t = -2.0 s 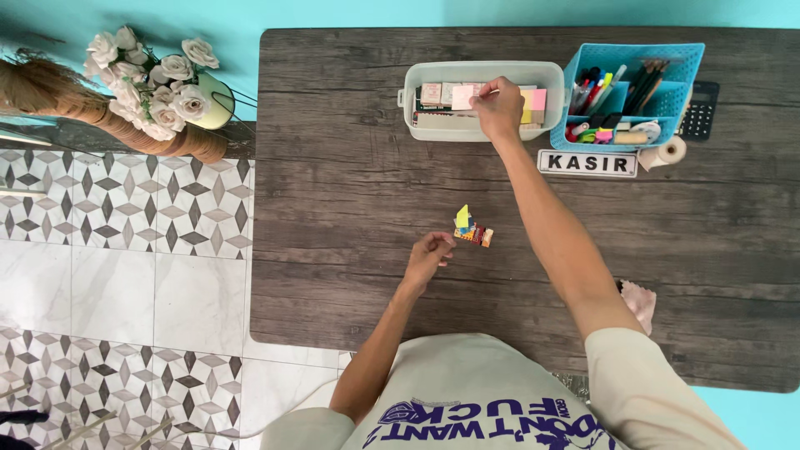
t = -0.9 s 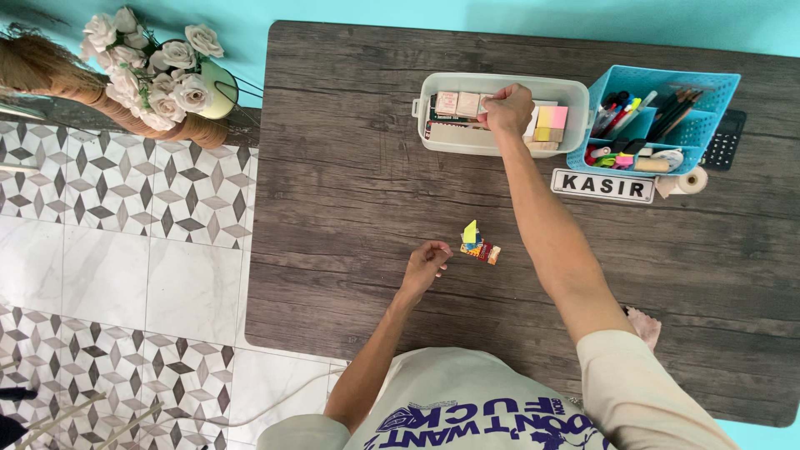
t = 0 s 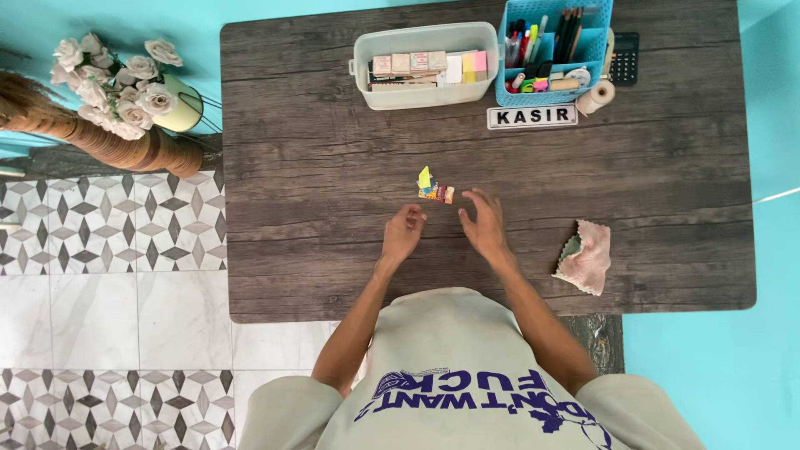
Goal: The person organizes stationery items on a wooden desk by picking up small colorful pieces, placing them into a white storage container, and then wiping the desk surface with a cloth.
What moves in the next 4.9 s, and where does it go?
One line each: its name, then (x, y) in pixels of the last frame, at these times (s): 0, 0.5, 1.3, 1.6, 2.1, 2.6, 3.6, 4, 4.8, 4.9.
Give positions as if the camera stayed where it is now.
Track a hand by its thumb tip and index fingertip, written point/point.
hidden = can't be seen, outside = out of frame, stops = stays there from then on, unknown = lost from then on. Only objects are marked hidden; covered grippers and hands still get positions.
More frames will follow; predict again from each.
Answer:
small red picture card with pale back: (445, 194) (445, 194) (445, 194) (446, 202) (453, 179) (454, 172) (432, 160) (436, 60) (448, 59) (447, 59)
left hand: (423, 216)/(418, 210) (427, 213)/(423, 200) (438, 199)/(441, 186) (441, 204)/(441, 188) (443, 176)/(441, 175) (444, 186)/(444, 175) (427, 194)/(424, 186) (426, 199)/(425, 197) stops
right hand: (460, 212)/(465, 193) (461, 230)/(466, 209) (463, 232)/(469, 211) (463, 229)/(469, 208) (464, 198)/(466, 178) (459, 181)/(457, 172) (446, 164)/(443, 156) (445, 66)/(452, 59) stops

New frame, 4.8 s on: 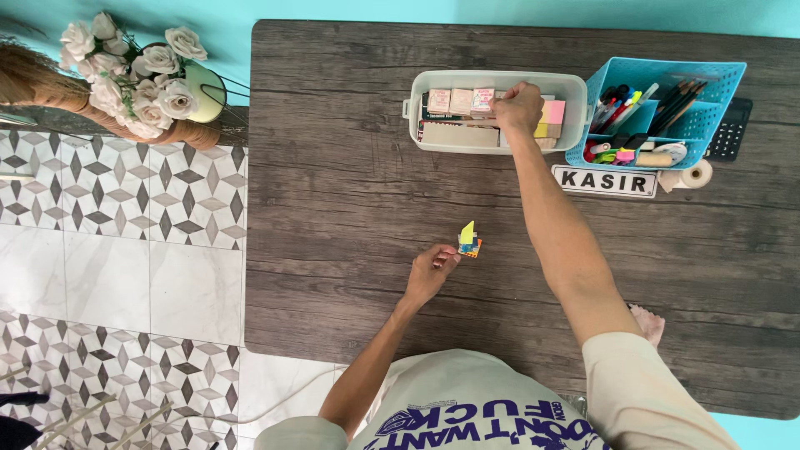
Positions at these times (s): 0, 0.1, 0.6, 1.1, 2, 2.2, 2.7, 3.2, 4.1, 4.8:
small blue picture card with pale back: (469, 246) (469, 246) (469, 246) (469, 246) (469, 246) (469, 246) (452, 246) (454, 251) (495, 291) (475, 281)
left hand: (458, 258)/(455, 253) (457, 259)/(455, 253) (452, 261)/(451, 255) (449, 266)/(446, 258) (449, 241)/(443, 223) (450, 237)/(440, 213) (447, 236)/(442, 216) (441, 233)/(440, 224) (471, 286)/(477, 279) (458, 262)/(459, 250)
right hand: (492, 101)/(505, 102) (492, 101)/(505, 101) (501, 113)/(510, 114) (485, 266)/(494, 247) (476, 288)/(483, 266) (478, 287)/(485, 265) (478, 284)/(485, 263) (477, 283)/(483, 262) (501, 263)/(495, 253) (485, 265)/(484, 256)

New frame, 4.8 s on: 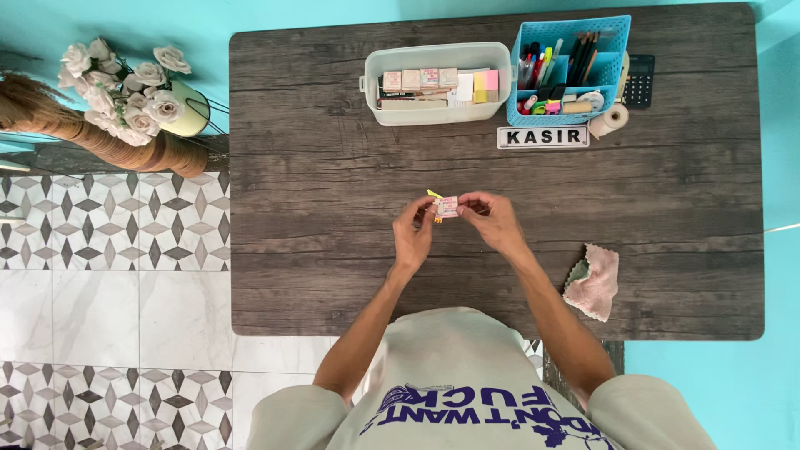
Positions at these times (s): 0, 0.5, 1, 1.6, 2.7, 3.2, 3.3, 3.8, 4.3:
small blue picture card with pale back: (448, 206) (461, 90) (459, 79) (458, 80) (445, 73) stops
left hand: (435, 208)/(434, 198) (427, 204)/(427, 201) (432, 215)/(429, 212) (430, 218)/(427, 215) (426, 226)/(423, 219) (426, 232)/(422, 223) (426, 231)/(419, 219) (435, 214)/(417, 200) (431, 219)/(416, 205)
right hand: (460, 209)/(458, 203) (470, 92)/(480, 84) (467, 82)/(475, 81) (466, 78)/(476, 79) (459, 219)/(465, 198) (457, 242)/(461, 221) (457, 243)/(461, 223) (464, 246)/(469, 227) (463, 246)/(468, 228)

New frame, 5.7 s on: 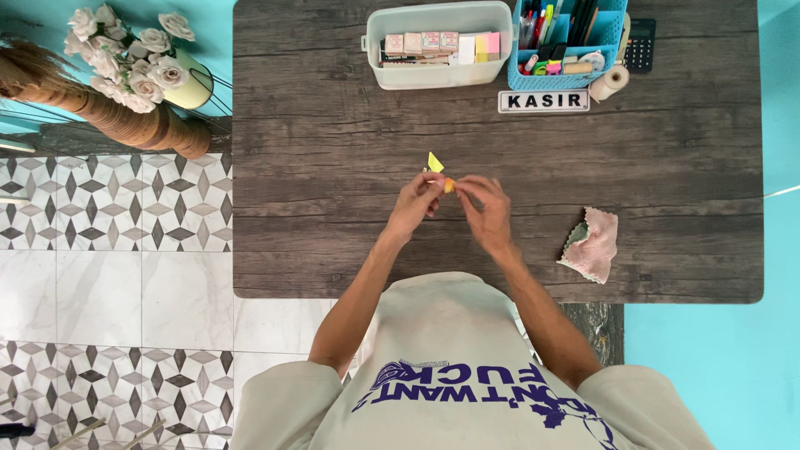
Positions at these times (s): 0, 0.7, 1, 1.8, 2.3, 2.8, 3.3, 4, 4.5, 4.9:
small orange picture card with pale back: (448, 185) (460, 179) (441, 119) (433, 55) (431, 62) (431, 55) (432, 40) stops
left hand: (441, 184)/(445, 180) (449, 180)/(449, 174) (428, 122)/(428, 119) (418, 60)/(416, 61) (422, 64)/(420, 66) (418, 54)/(417, 56) (419, 118)/(418, 117) (424, 189)/(418, 178) (435, 195)/(415, 182) (431, 200)/(415, 188)
right hand: (459, 193)/(457, 183) (470, 178)/(466, 167) (470, 172)/(470, 159) (473, 194)/(474, 184) (474, 196)/(474, 187) (473, 194)/(472, 185) (474, 189)/(475, 176) (473, 209)/(476, 191) (472, 218)/(474, 201) (469, 215)/(472, 197)

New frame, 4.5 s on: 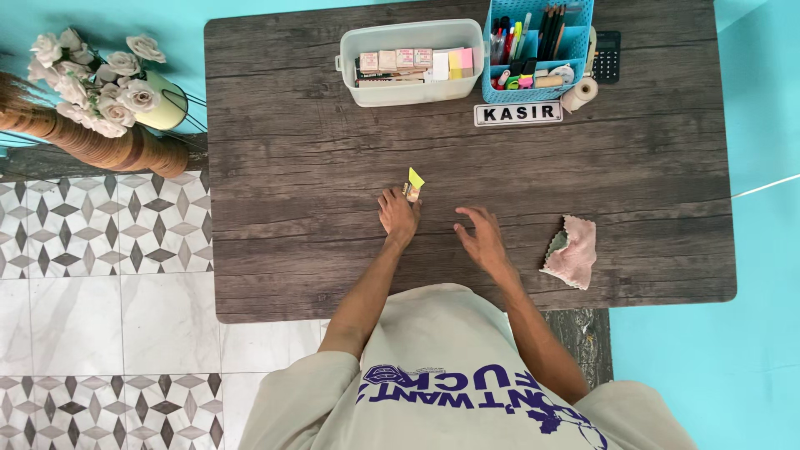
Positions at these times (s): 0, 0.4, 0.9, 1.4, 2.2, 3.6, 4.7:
small beige picture card with pale back: (411, 191) (411, 197) (412, 187) (433, 174) (437, 184) (411, 55) (391, 56)
left hand: (419, 203)/(399, 191) (415, 208)/(399, 197) (406, 191)/(401, 187) (426, 176)/(425, 172) (427, 187)/(428, 184) (404, 180)/(405, 182) (404, 182)/(403, 181)
right hand: (456, 227)/(457, 209) (453, 224)/(455, 206) (446, 217)/(447, 198) (441, 192)/(439, 178) (448, 187)/(449, 169) (419, 64)/(429, 62) (430, 66)/(435, 62)

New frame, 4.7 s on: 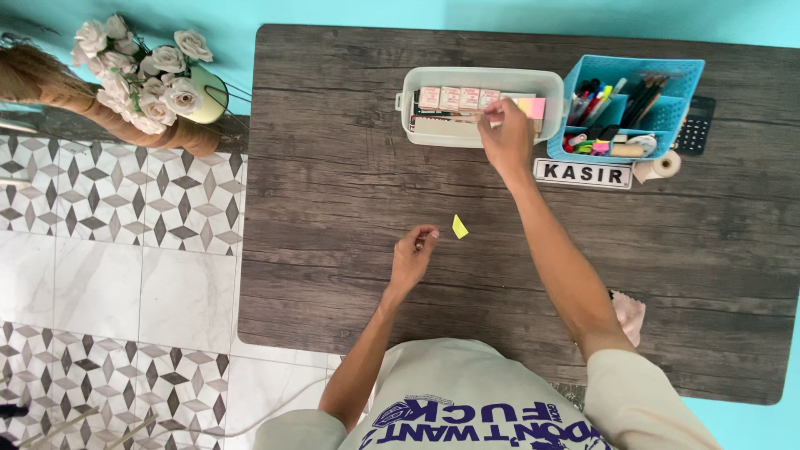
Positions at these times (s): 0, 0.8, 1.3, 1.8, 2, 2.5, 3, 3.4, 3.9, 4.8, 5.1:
yellow sticky note: (459, 226) (459, 226) (449, 218) (447, 222) (449, 230) (477, 251) (483, 248) (489, 243) (492, 118) (480, 134) (489, 129)
left hand: (436, 233)/(434, 229) (444, 260)/(442, 253) (446, 224)/(439, 209) (444, 226)/(441, 207) (444, 224)/(441, 212) (471, 240)/(472, 234) (468, 247)/(468, 226) (476, 239)/(478, 235) (480, 109)/(478, 104) (483, 124)/(483, 115) (485, 110)/(484, 103)
right hand: (482, 117)/(489, 112) (491, 272)/(500, 255) (485, 277)/(493, 260) (486, 276)/(493, 259) (484, 274)/(491, 256) (483, 255)/(485, 241) (497, 249)/(498, 242) (500, 246)/(504, 238) (491, 253)/(492, 241) (504, 249)/(505, 239) (501, 252)/(502, 240)

